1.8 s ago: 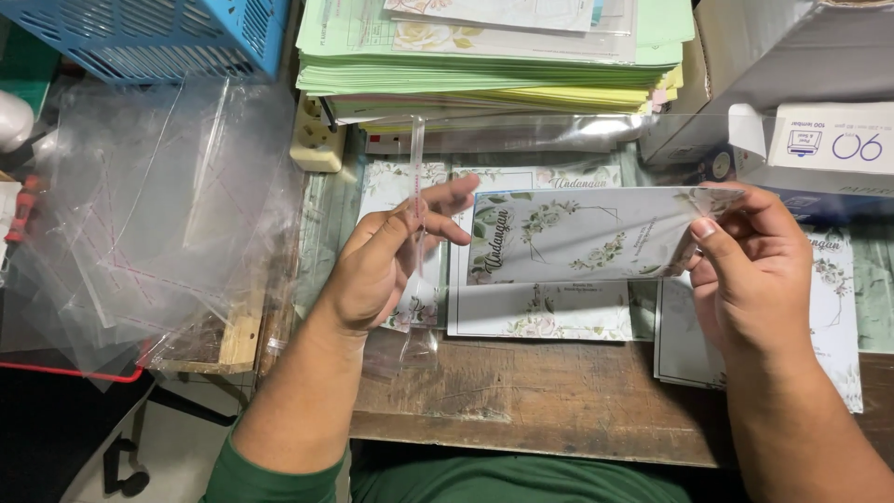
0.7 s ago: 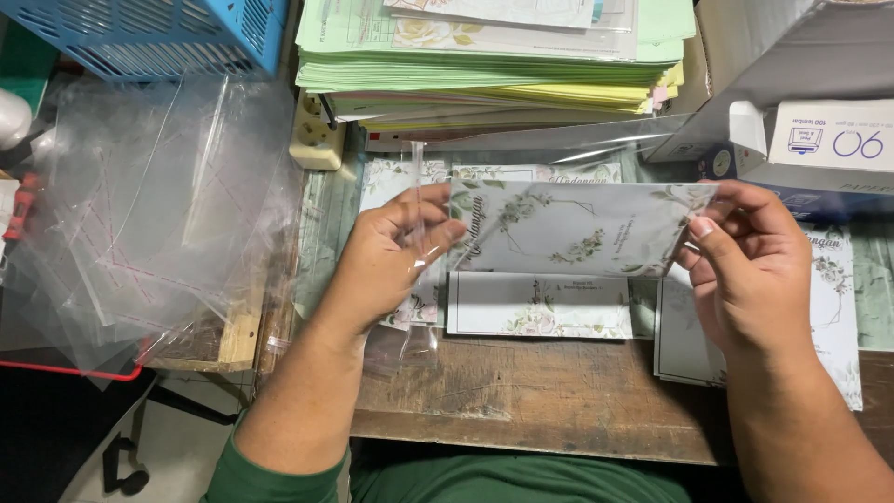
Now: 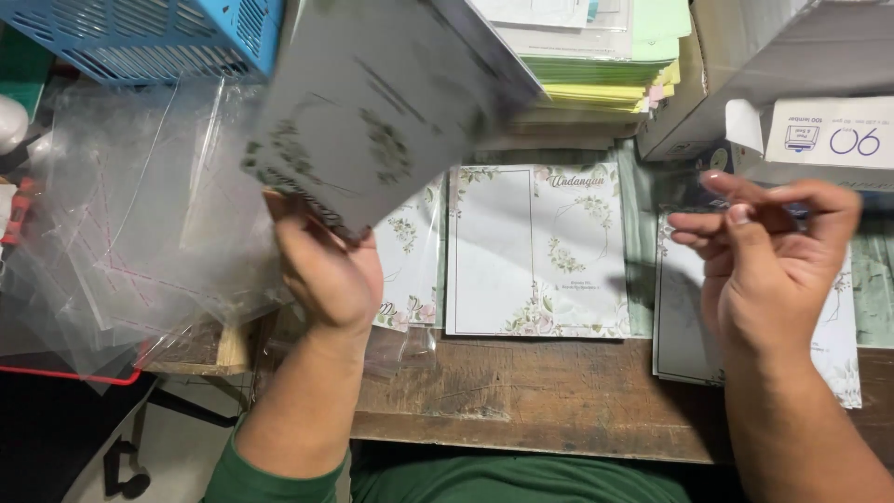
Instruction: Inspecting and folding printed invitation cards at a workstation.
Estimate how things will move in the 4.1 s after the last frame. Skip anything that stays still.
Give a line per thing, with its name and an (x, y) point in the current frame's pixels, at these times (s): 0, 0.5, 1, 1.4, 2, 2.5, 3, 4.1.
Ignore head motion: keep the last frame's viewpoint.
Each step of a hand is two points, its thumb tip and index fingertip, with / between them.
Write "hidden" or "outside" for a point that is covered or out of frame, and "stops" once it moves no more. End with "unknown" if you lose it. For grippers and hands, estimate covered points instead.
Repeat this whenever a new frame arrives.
floral invitation card: (384, 112) (555, 278) (567, 283) (575, 297) (544, 303) (575, 234) (584, 197) (593, 271)
clear plastic sleeve: (657, 196) (621, 194) (637, 174) (634, 182) (286, 180) (192, 170) (184, 192) (184, 192)
left hand: (291, 196)/(306, 149) (496, 266)/(477, 222) (505, 315)/(470, 176) (487, 281)/(451, 194) (207, 187)/(212, 174) (188, 226)/(208, 197) (486, 268)/(484, 224) (522, 274)/(502, 242)
right hand: (731, 208)/(772, 199) (667, 247)/(641, 222) (676, 235)/(670, 199) (657, 280)/(657, 217) (613, 311)/(598, 251) (650, 270)/(651, 220) (655, 263)/(669, 194) (651, 258)/(651, 247)

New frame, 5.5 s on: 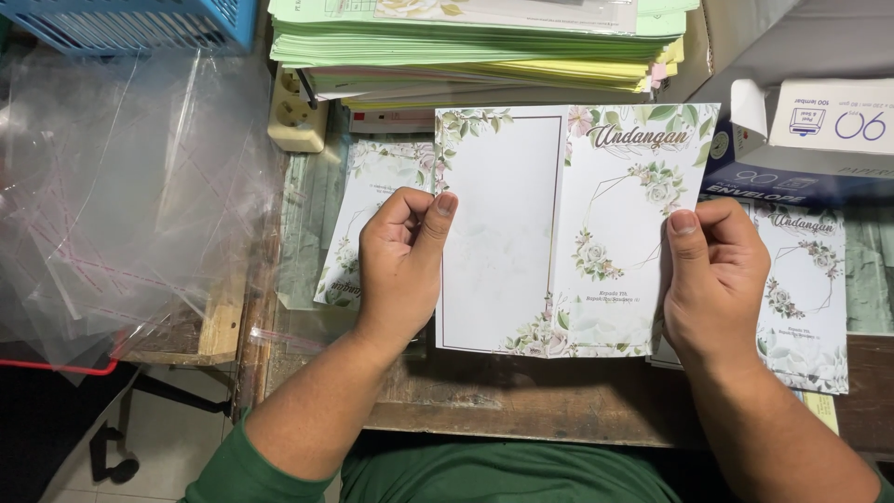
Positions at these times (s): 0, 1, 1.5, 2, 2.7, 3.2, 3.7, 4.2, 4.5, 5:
floral invitation card: (559, 231) (547, 247) (552, 292) (546, 273) (575, 209) (555, 228) (552, 235) (553, 222) (548, 221) (563, 267)
left hand: (447, 199)/(439, 234) (439, 196)/(436, 218) (462, 212)/(437, 247) (459, 208)/(440, 244) (478, 267)/(437, 278) (472, 266)/(397, 294) (472, 273)/(407, 300) (471, 264)/(413, 290) (475, 261)/(396, 285) (479, 278)/(416, 304)
right hand: (681, 214)/(683, 239) (653, 235)/(635, 198) (662, 230)/(661, 256) (662, 221)/(650, 244) (669, 260)/(693, 293) (650, 272)/(647, 291) (647, 282)/(685, 312) (634, 276)/(670, 314) (619, 275)/(658, 321) (651, 288)/(617, 261)

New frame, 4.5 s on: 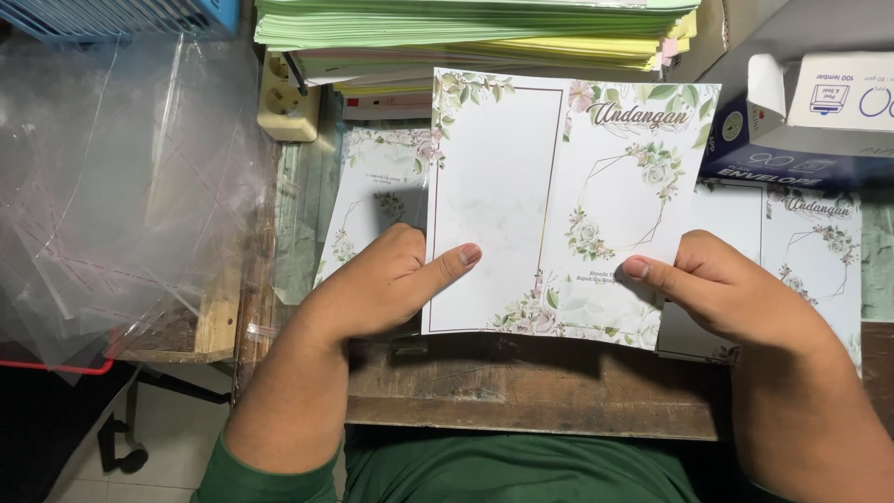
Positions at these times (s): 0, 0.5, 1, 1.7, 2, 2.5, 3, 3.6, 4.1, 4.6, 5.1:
floral invitation card: (553, 210) (569, 258) (569, 314) (562, 296) (558, 288) (555, 302) (560, 300) (550, 303) (548, 292) (566, 174) (583, 158)
left hand: (477, 253)/(395, 280) (482, 271)/(417, 299) (484, 327)/(502, 317) (487, 315)/(498, 319) (487, 304)/(419, 322) (486, 291)/(420, 312) (484, 296)/(405, 317) (475, 261)/(405, 288) (473, 240)/(400, 278) (480, 229)/(415, 262) (490, 256)/(416, 276)
right hand: (627, 265)/(668, 312) (660, 277)/(624, 249) (659, 318)/(619, 292) (635, 301)/(661, 315) (635, 299)/(639, 315) (648, 309)/(610, 295) (649, 291)/(630, 298) (638, 293)/(604, 281) (635, 241)/(662, 283) (654, 240)/(666, 277) (641, 262)/(631, 262)

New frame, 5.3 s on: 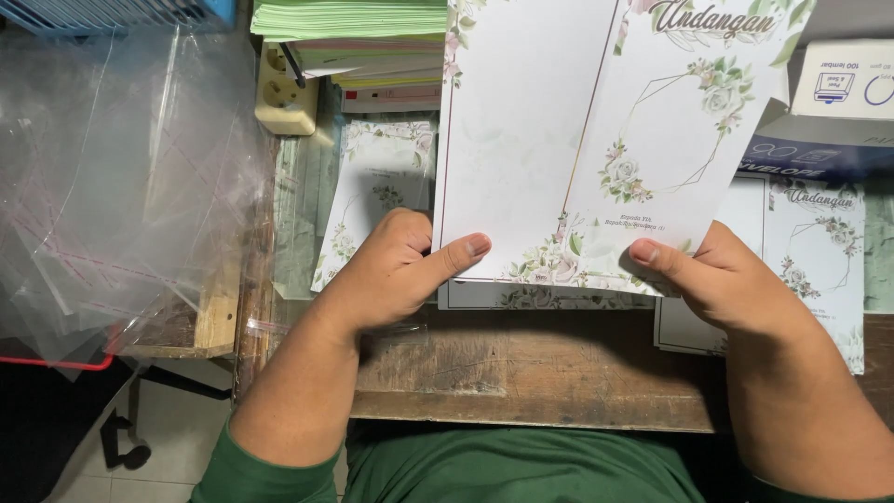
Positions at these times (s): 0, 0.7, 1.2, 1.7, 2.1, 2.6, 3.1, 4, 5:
floral invitation card: (590, 140) (550, 199) (545, 212) (536, 214) (536, 214) (536, 214) (536, 214) (536, 214) (551, 203)
stack of floral invitation cards: (538, 298) (538, 298) (538, 298) (538, 298) (538, 298) (538, 298) (538, 298) (538, 298) (552, 205)
left hand: (485, 245)/(402, 265) (472, 228)/(449, 164) (493, 255)/(467, 176) (528, 320)/(539, 280) (531, 319)/(535, 281) (528, 319)/(526, 284) (535, 317)/(531, 284) (536, 314)/(534, 282) (538, 304)/(523, 234)
right hand: (637, 247)/(642, 265) (623, 245)/(660, 147) (603, 243)/(627, 167) (592, 242)/(601, 186) (595, 244)/(601, 195) (595, 242)/(599, 197) (610, 226)/(611, 190) (634, 209)/(636, 181) (640, 237)/(636, 181)

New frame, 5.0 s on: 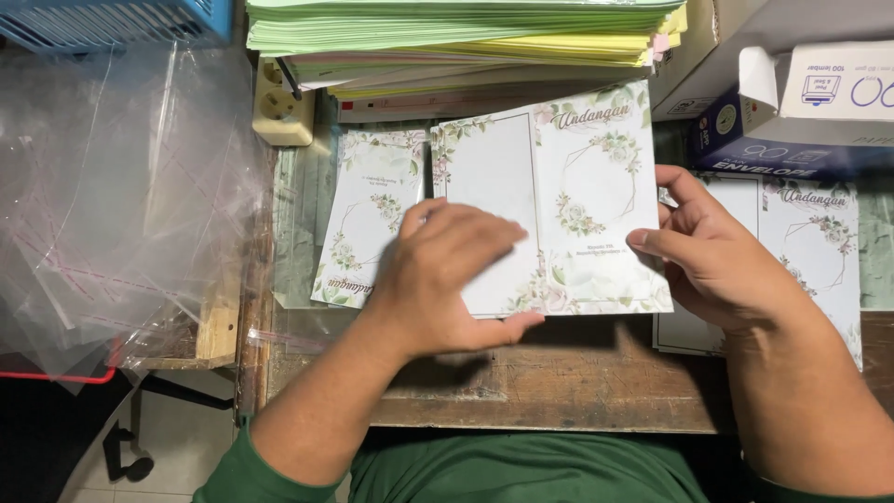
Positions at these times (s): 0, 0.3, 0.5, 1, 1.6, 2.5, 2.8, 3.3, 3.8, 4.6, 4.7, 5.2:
floral invitation card: (545, 207) (553, 222) (555, 215) (578, 193) (630, 171) (616, 209) (615, 199) (588, 183) (609, 189) (640, 223) stops
stack of floral invitation cards: (545, 210) (553, 222) (555, 215) (578, 190) (630, 166) (616, 202) (615, 195) (588, 180) (609, 185) (636, 216) stops
left hand: (534, 307)/(517, 238) (457, 218)/(418, 151) (477, 235)/(480, 210) (491, 262)/(461, 329) (532, 229)/(528, 207) (521, 247)/(522, 189) (504, 230)/(507, 183) (498, 228)/(490, 198) (500, 233)/(511, 189) (532, 258)/(529, 190) (542, 265)/(533, 196) (537, 264)/(531, 195)
right hand: (633, 239)/(628, 183) (652, 255)/(652, 191) (655, 261)/(662, 180) (637, 288)/(672, 196) (637, 235)/(628, 220) (603, 262)/(590, 226) (616, 227)/(599, 200) (609, 215)/(586, 195) (606, 220)/(580, 194) (596, 256)/(589, 217) (590, 264)/(585, 219) (590, 265)/(584, 224)

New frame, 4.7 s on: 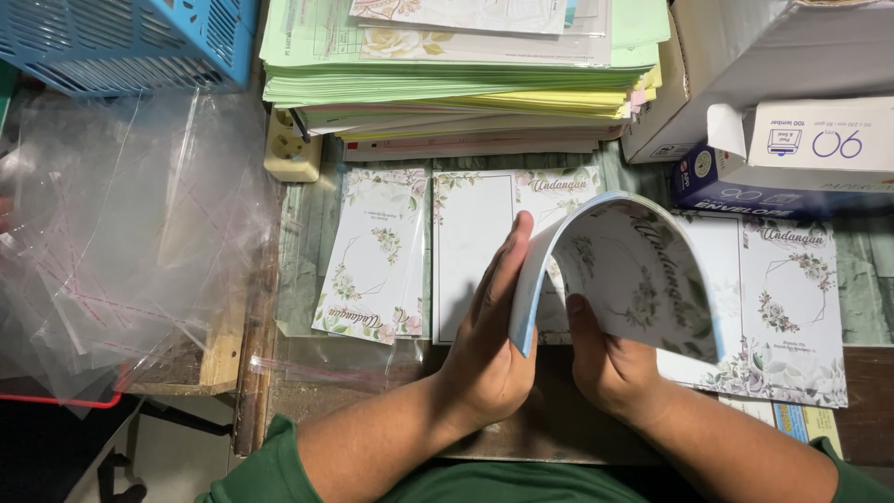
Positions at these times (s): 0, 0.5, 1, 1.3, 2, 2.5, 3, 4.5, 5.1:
floral invitation card: (626, 265) (625, 266) (618, 264) (618, 264) (606, 246) (597, 237) (558, 229) (562, 214) (574, 220)
stack of floral invitation cards: (620, 258) (619, 259) (615, 257) (616, 257) (606, 243) (597, 232) (558, 229) (562, 214) (574, 220)
left hand: (529, 303)/(519, 243) (525, 302)/(517, 242) (523, 299)/(520, 243) (516, 299)/(517, 245) (515, 281)/(521, 224) (499, 271)/(505, 216) (483, 240)/(481, 208) (486, 258)/(452, 220) (471, 249)/(460, 219)
right hand: (577, 302)/(571, 260) (576, 303)/(570, 265) (575, 308)/(571, 261) (578, 306)/(576, 264) (574, 285)/(561, 246) (582, 275)/(568, 236) (617, 257)/(614, 213) (586, 255)/(582, 216) (629, 263)/(644, 212)

